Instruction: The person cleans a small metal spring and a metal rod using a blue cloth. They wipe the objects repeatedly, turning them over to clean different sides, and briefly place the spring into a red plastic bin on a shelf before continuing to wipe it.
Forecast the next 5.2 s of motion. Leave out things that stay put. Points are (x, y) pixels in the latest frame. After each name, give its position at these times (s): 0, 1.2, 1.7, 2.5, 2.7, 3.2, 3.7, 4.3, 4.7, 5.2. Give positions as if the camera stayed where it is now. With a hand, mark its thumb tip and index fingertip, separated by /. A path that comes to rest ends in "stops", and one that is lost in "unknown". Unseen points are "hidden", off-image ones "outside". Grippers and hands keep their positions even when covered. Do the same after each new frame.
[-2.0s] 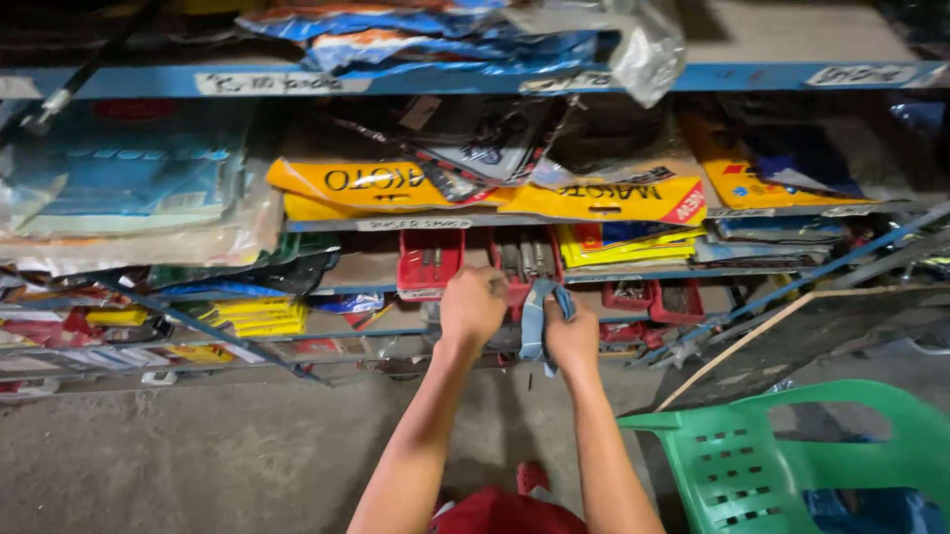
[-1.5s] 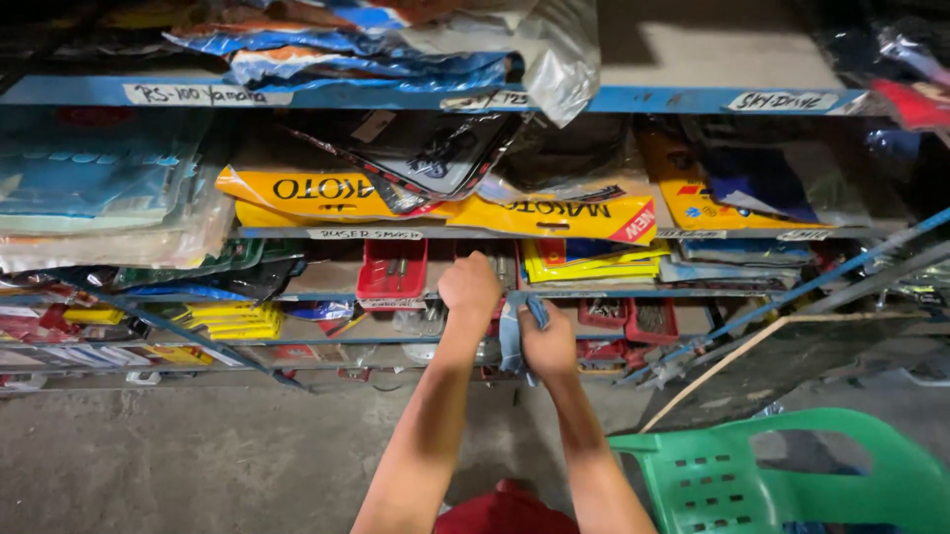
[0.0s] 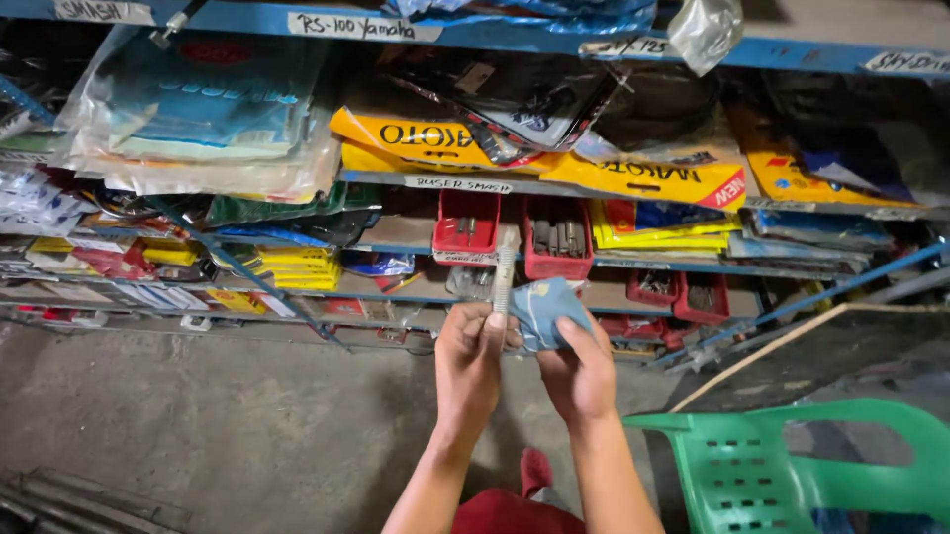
blue cloth: (546, 311) (639, 350) (619, 342) (637, 333) (651, 320) (626, 338) (590, 334) (599, 364) (633, 386) (607, 347)
long metal spring: (503, 282) (670, 315) (638, 317) (610, 308) (627, 316) (621, 303) (632, 320) (639, 329) (666, 341) (634, 324)
left hand: (498, 313)/(505, 318) (630, 369)/(642, 359) (616, 381)/(629, 379) (586, 379)/(595, 366) (609, 378)/(620, 377) (608, 366)/(620, 363) (588, 397)/(605, 352) (589, 375)/(595, 406) (610, 396)/(623, 409) (604, 382)/(611, 386)
right hand: (562, 315)/(555, 301) (657, 334)/(637, 320) (657, 357)/(617, 308) (658, 325)/(658, 326) (665, 319)/(662, 311) (681, 336)/(638, 322) (619, 328)/(597, 302) (617, 350)/(598, 332) (654, 365)/(631, 355) (641, 356)/(618, 305)

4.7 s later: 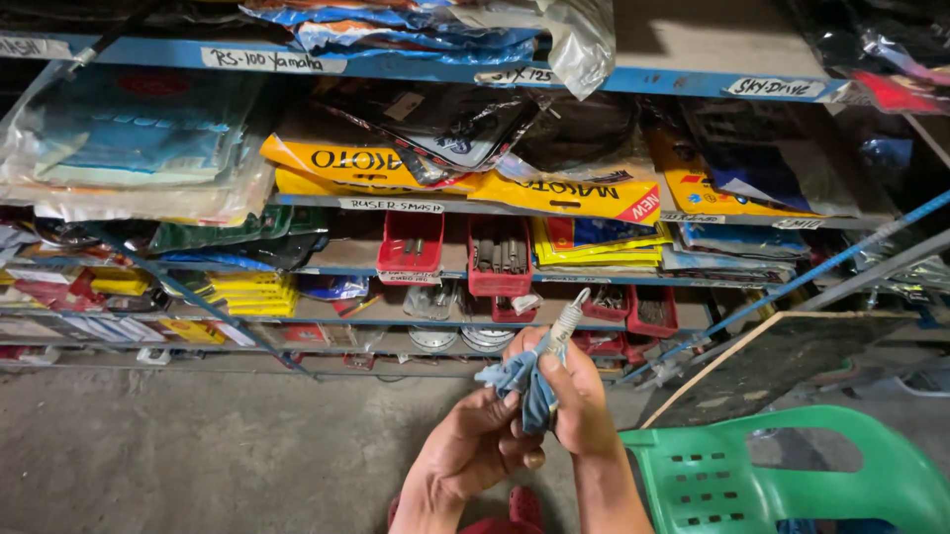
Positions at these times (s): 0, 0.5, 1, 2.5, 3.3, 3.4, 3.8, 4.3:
blue cloth: (524, 381) (505, 347) (507, 341) (510, 353) (496, 354) (500, 359) (503, 363) (499, 381)
long metal spring: (557, 338) (534, 326) (541, 331) (479, 335) (491, 346) (489, 346) (519, 343) (518, 359)
left hand: (512, 394)/(522, 405) (507, 382)/(516, 385) (507, 380)/(501, 350) (463, 383)/(480, 388) (494, 396)/(495, 390) (487, 388)/(494, 389) (504, 410)/(502, 407) (500, 408)/(510, 428)
right hand: (541, 360)/(523, 352) (533, 353)/(517, 308) (541, 344)/(523, 306) (505, 367)/(504, 332) (528, 350)/(499, 314) (526, 354)/(500, 317) (521, 354)/(499, 343) (524, 355)/(496, 349)

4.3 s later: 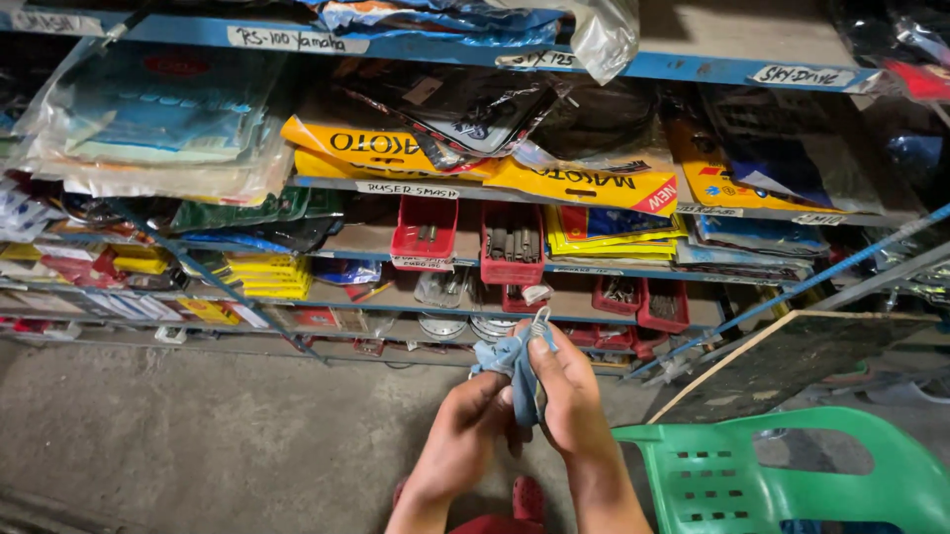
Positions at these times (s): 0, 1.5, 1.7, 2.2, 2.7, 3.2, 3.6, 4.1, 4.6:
blue cloth: (514, 366) (508, 341) (487, 375) (536, 364) (540, 383) (504, 352) (534, 362) (566, 355) (531, 351)
long metal spring: (533, 346) (474, 341) (474, 330) (469, 329) (481, 338) (496, 345) (496, 343) (501, 342) (498, 357)
left hand: (514, 393)/(523, 413) (465, 383)/(483, 389) (465, 383)/(487, 377) (456, 372)/(480, 381) (471, 383)/(491, 388) (480, 384)/(507, 390) (480, 382)/(507, 363) (485, 383)/(510, 373) (490, 390)/(512, 359)
right hand: (539, 342)/(512, 335) (506, 360)/(498, 328) (471, 397)/(465, 357) (554, 354)/(545, 334) (548, 397)/(543, 358) (526, 382)/(504, 335) (527, 386)/(534, 327) (546, 360)/(579, 314) (535, 360)/(523, 309)

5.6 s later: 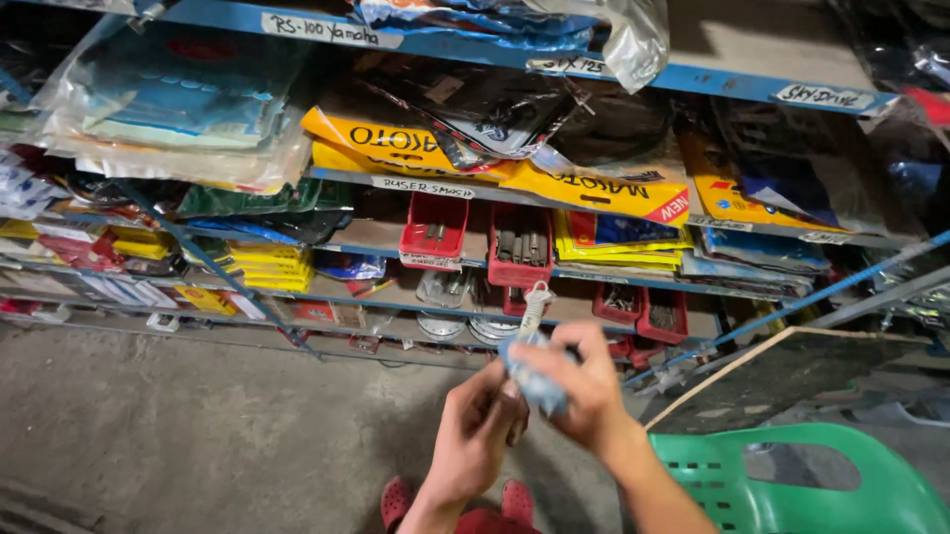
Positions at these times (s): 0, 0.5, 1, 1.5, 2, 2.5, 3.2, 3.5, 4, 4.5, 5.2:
blue cloth: (533, 375) (558, 351) (546, 364) (540, 377) (560, 379) (586, 380) (570, 369) (548, 367) (561, 359) (528, 364) (549, 396)
long metal spring: (525, 332) (535, 358) (529, 343) (535, 336) (526, 349) (510, 345) (544, 372) (527, 369) (500, 346) (504, 362) (528, 400)
left hand: (516, 391)/(536, 374) (522, 403)/(553, 364) (516, 394)/(536, 358) (519, 394)/(546, 374) (508, 383)/(531, 358) (497, 374)/(513, 362) (526, 396)/(543, 385) (513, 394)/(526, 380) (490, 376)/(505, 342) (505, 392)/(512, 347) (537, 448)/(536, 351)
right hand: (512, 381)/(516, 350) (555, 369)/(548, 320) (520, 370)/(527, 336) (525, 371)/(526, 353) (571, 394)/(549, 344) (581, 366)/(565, 362) (559, 350)/(552, 346) (550, 357)/(538, 351) (564, 367)/(561, 323) (533, 375)/(522, 333) (536, 401)/(541, 365)

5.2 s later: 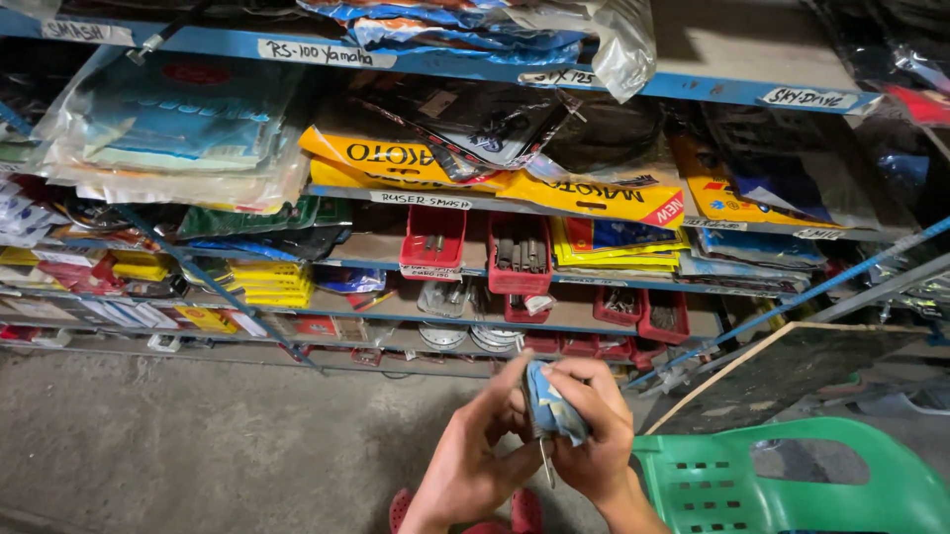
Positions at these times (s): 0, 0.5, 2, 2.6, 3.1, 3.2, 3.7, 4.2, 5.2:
blue cloth: (552, 403) (558, 421) (546, 410) (465, 410) (454, 364) (454, 344) (448, 258) (466, 278) (473, 288)
long metal spring: (531, 408) (533, 407) (520, 391) (425, 363) (414, 334) (426, 309) (411, 234) (417, 236) hidden
left hand: (541, 456)/(538, 359) (550, 460)/(529, 357) (530, 452)/(498, 341) (433, 415)/(408, 382) (422, 383)/(413, 302) (422, 356)/(423, 300) (417, 227)/(421, 224) (420, 272)/(424, 251) (435, 257)/(437, 239)
right hand: (540, 409)/(543, 373) (539, 429)/(544, 397) (540, 454)/(522, 412) (460, 424)/(433, 406) (462, 385)/(438, 347) (469, 363)/(448, 323) (464, 258)/(447, 227) (481, 283)/(469, 253) (487, 295)/(473, 259)

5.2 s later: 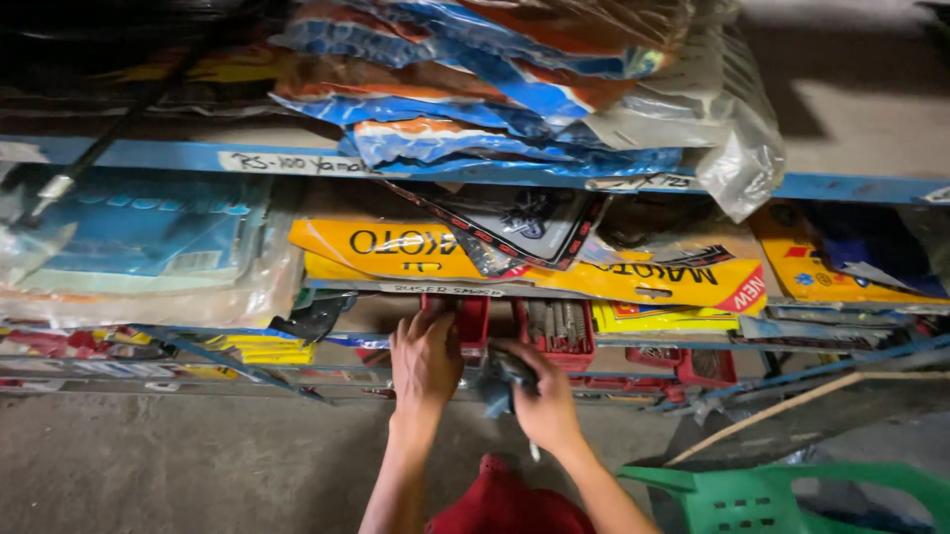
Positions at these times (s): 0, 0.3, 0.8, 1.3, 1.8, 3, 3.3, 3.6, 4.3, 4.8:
blue cloth: (503, 380) (557, 367) (566, 362) (567, 361) (568, 371) (570, 511) outside outside (706, 528) (665, 510)
short metal spring: hidden hidden hidden hidden (533, 322) (525, 507) outside outside (689, 507) (686, 502)
left hand: (455, 339)/(457, 317) (520, 349)/(530, 326) (526, 324)/(516, 323) (531, 312)/(522, 315) (523, 343)/(521, 342) outside outside outside outside/(688, 518) outside/(666, 529)
right hand: (520, 387)/(502, 344) (574, 380)/(567, 335) (576, 375)/(566, 330) (572, 371)/(571, 332) (589, 379)/(582, 335) (585, 502)/(568, 476) outside/(591, 502) outside/(600, 495) outside/(723, 527) (689, 527)/(658, 483)

